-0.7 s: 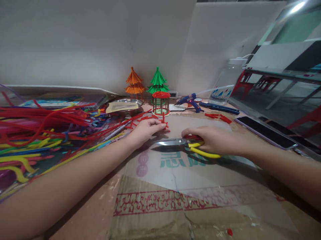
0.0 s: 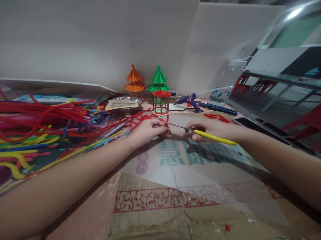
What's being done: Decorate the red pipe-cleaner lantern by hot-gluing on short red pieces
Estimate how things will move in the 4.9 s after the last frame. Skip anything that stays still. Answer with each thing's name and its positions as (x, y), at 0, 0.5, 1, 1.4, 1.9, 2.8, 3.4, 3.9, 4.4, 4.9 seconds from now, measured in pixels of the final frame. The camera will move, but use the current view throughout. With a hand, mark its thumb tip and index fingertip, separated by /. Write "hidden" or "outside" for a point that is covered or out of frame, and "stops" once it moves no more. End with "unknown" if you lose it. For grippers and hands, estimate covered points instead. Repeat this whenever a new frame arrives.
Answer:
left hand: (169, 128)/(167, 130) (168, 130)/(168, 131) (168, 129)/(169, 131) (169, 131)/(168, 133) (170, 131)/(168, 133) (168, 128)/(166, 130) (159, 123)/(160, 119) (155, 117)/(155, 115) (158, 123)/(161, 124) (159, 127)/(160, 129)
right hand: (189, 139)/(186, 133) (190, 139)/(186, 134) (191, 141)/(187, 135) (193, 143)/(188, 138) (193, 142)/(188, 138) (189, 133)/(192, 133) (194, 128)/(192, 127) (172, 117)/(171, 119) (234, 157)/(239, 164) (164, 103)/(163, 92)

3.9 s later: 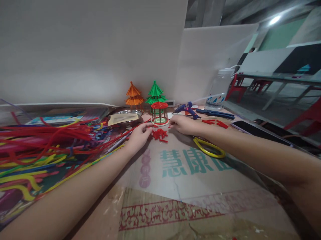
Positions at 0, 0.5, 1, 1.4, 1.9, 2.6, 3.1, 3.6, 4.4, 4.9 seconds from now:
scissors with yellow and red handles: (200, 141) (200, 141) (200, 141) (200, 141) (200, 141) (204, 145) (226, 139) (229, 138) stops
red pipe-cleaner lantern: (160, 114) (160, 114) (160, 114) (159, 113) (181, 123) (175, 139) stops
left hand: (154, 128)/(154, 125) (158, 134)/(160, 134) (159, 137)/(160, 139) (158, 138)/(162, 137) (158, 137)/(160, 138) (158, 138)/(161, 135) (158, 138)/(161, 136) stops
right hand: (171, 126)/(170, 128) (230, 163)/(237, 170) (162, 113)/(160, 104) (165, 112)/(162, 107) (191, 110)/(187, 109) (187, 137)/(181, 126) (214, 135)/(204, 126) (225, 117)/(222, 118) (219, 124)/(221, 123) (212, 121)/(210, 121)

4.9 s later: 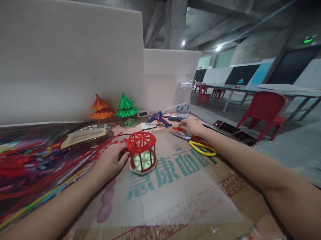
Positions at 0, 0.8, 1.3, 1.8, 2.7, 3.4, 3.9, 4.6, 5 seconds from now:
red pipe-cleaner lantern: (142, 152) (145, 155) (146, 152) (141, 142) stops
blue hot glue gun: (158, 117) (158, 117) (159, 116) (171, 118) (163, 142) stops
left hand: (128, 152)/(130, 152) (137, 153)/(131, 137) (144, 164)/(144, 148) (141, 155)/(139, 140) (136, 154)/(135, 132) stops
right hand: (181, 127)/(180, 127) (167, 124)/(167, 118) (161, 121)/(162, 119) (169, 125)/(168, 125) (164, 147)/(170, 146) (164, 148)/(163, 141) unknown

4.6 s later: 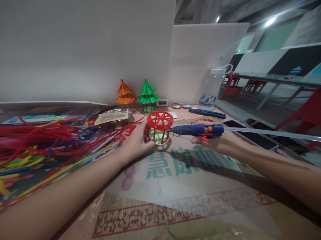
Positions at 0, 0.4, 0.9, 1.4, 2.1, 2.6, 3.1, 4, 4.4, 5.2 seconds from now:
right hand: (186, 140)/(185, 133) (188, 139)/(188, 136) (187, 140)/(194, 133) (186, 138)/(194, 132) (187, 135)/(194, 131) (187, 137)/(190, 130) (186, 137)/(192, 131) (187, 135)/(195, 132) (186, 138)/(192, 132) (188, 136)/(192, 131)

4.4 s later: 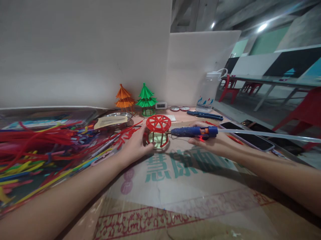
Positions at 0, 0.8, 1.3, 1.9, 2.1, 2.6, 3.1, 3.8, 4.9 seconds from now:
blue hot glue gun: (196, 133) (198, 132) (198, 133) (199, 132) (199, 131) (199, 128) (175, 106) (174, 112) (174, 112)
small red pipe-cleaner piece: hidden hidden hidden hidden hidden hidden (135, 146) hidden (168, 154)
left hand: (153, 144)/(154, 125) (153, 144)/(155, 126) (153, 143)/(154, 126) (153, 143)/(154, 126) (153, 144)/(154, 125) (154, 142)/(154, 128) (135, 116)/(137, 111) (133, 141)/(131, 144) (161, 150)/(165, 144)
right hand: (184, 140)/(190, 134) (185, 138)/(190, 134) (186, 139)/(190, 134) (185, 138)/(190, 133) (185, 138)/(189, 133) (190, 135)/(192, 135) (173, 111)/(176, 113) (185, 124)/(185, 119) (170, 157)/(171, 164)

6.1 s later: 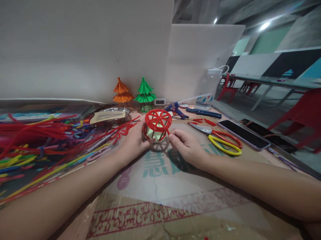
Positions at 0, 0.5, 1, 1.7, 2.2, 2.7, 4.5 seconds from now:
small red pipe-cleaner piece: (168, 132) (167, 132) (167, 133) (164, 135) hidden hidden (162, 129)
left hand: (155, 139)/(153, 118) (156, 139)/(153, 118) (155, 139)/(153, 119) (154, 139)/(153, 120) (153, 139)/(154, 127) (153, 139)/(154, 129) (150, 135)/(147, 115)
right hand: (169, 136)/(171, 144) (165, 136)/(168, 144) (167, 131)/(169, 143) (164, 134)/(166, 145) (161, 138)/(165, 147) unknown

